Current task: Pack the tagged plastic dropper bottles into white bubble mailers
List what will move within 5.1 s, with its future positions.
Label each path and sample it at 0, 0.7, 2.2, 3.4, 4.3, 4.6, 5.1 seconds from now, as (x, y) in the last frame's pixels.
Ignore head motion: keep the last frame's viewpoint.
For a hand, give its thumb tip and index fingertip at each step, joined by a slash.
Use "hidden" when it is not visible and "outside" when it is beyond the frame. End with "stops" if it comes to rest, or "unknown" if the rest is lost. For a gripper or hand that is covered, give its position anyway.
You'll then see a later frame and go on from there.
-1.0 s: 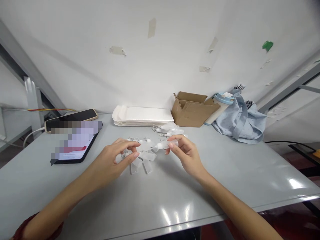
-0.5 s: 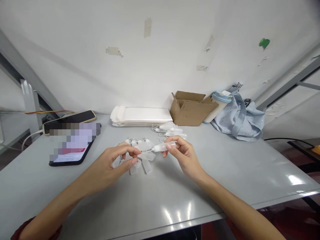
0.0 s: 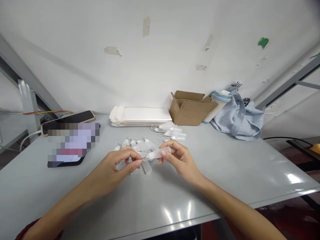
translucent dropper bottle with tag loop: hidden hidden (172, 142) (161, 155) (160, 157) stops
left hand: (141, 161)/(141, 168) (141, 161)/(140, 167) (134, 154)/(137, 154) (141, 160)/(144, 162) (142, 161)/(145, 165) stops
right hand: (161, 153)/(161, 151) (161, 152)/(160, 151) (172, 147)/(170, 141) (162, 151)/(162, 161) (161, 153)/(162, 164) (161, 154)/(162, 164) (160, 155)/(159, 164)

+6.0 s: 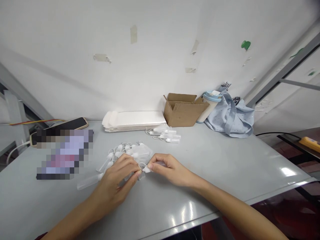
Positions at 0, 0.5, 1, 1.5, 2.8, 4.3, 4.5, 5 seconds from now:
translucent dropper bottle with tag loop: (151, 167) (151, 168) (129, 145) stops
translucent dropper bottle with tag loop: hidden hidden hidden (160, 131) (153, 156) (151, 160) (150, 163) (117, 134)
left hand: (138, 172)/(141, 178) (139, 171)/(141, 177) (118, 149)/(119, 150) (114, 149)/(118, 146) (133, 165)/(136, 166) (134, 168)/(138, 168) (132, 169)/(139, 172) (98, 149)/(100, 146)
right hand: (148, 165)/(150, 172) (147, 167)/(148, 172) (165, 135)/(161, 128) (164, 137)/(157, 136) (154, 157)/(155, 154) (151, 163)/(151, 160) (151, 163)/(152, 163) (152, 153)/(154, 139)

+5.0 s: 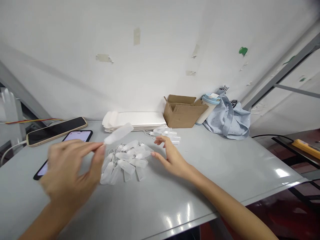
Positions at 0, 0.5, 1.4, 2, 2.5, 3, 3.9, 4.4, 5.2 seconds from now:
translucent dropper bottle with tag loop: hidden hidden (160, 134) (157, 149) (156, 154) (155, 155) (149, 159) hidden hidden
left hand: (100, 149)/(102, 146) (142, 178)/(149, 177) (126, 155)/(128, 156) (134, 163)/(136, 155) (134, 160)/(136, 165) (134, 161)/(136, 169) (131, 160)/(134, 162) (118, 149)/(119, 145) (133, 163)/(136, 157)
right hand: (153, 154)/(155, 139) (159, 143)/(154, 135) (160, 142)/(156, 140) (156, 152)/(157, 148) (154, 157)/(156, 152) (154, 158)/(155, 153) (153, 161)/(152, 156) (184, 141)/(172, 135) (160, 151)/(155, 148)

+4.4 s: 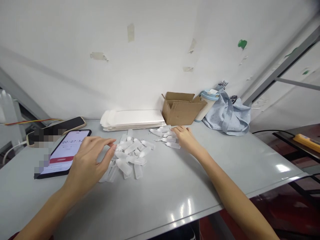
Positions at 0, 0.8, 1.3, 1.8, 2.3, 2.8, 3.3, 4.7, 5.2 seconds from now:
translucent dropper bottle with tag loop: hidden (151, 150) (150, 154) (153, 150) (151, 154) (151, 155) (150, 156) (147, 162) (138, 143)
left hand: (115, 147)/(116, 143) (130, 161)/(133, 155) (129, 156)/(126, 172) (130, 160)/(125, 178) (132, 162)/(129, 177) (132, 162)/(130, 179) (133, 163)/(130, 180) (134, 168)/(132, 182) (125, 155)/(128, 156)
right hand: (182, 138)/(171, 133) (157, 149)/(152, 146) (156, 153)/(150, 151) (160, 149)/(155, 146) (158, 153)/(151, 151) (159, 153)/(152, 151) (158, 153)/(151, 151) (155, 162)/(146, 162) (164, 141)/(162, 135)

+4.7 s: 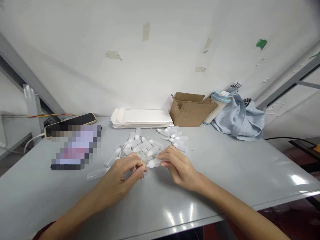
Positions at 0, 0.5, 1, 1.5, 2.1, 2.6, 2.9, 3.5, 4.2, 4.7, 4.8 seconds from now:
translucent dropper bottle with tag loop: (157, 162) (147, 142) hidden hidden hidden hidden hidden hidden hidden hidden hidden
translucent dropper bottle with tag loop: (181, 147) (180, 146) (180, 146) (182, 137) (166, 154) (163, 159) (163, 159) (161, 169) (164, 162) (162, 165) (161, 165)
left hand: (143, 166)/(141, 180) (135, 153)/(137, 154) (129, 151)/(135, 148) (131, 151)/(136, 150) (142, 159)/(145, 160) (145, 164)/(150, 165) (144, 165)/(150, 166) (146, 172)/(150, 179) (146, 165)/(149, 165) (145, 168)/(149, 173) (145, 167)/(149, 172)
right hand: (164, 162)/(156, 162) (173, 141)/(171, 136) (181, 149)/(182, 151) (179, 137)/(176, 135) (164, 154)/(160, 154) (160, 160)/(157, 159) (161, 161)/(157, 160) (157, 171)/(153, 170) (160, 162)/(158, 164) (158, 166)/(156, 167) (157, 167)/(156, 168)

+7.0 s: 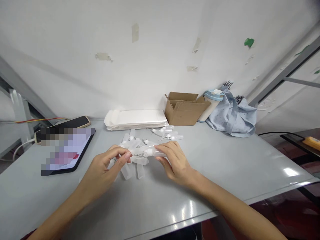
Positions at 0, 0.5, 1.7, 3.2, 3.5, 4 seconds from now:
translucent dropper bottle with tag loop: (155, 153) (152, 156) (150, 164) hidden hidden hidden
translucent dropper bottle with tag loop: (177, 137) (177, 137) (177, 137) (175, 140) (169, 141) (155, 158)
left hand: (130, 154)/(129, 163) (133, 157)/(133, 164) (136, 164)/(135, 173) (121, 145)/(121, 145) (124, 148)/(124, 147) (133, 156)/(134, 152)
right hand: (159, 157)/(154, 149) (156, 161)/(151, 154) (154, 169)/(147, 162) (176, 143)/(174, 142) (168, 145)/(167, 146) (156, 159)/(150, 159)

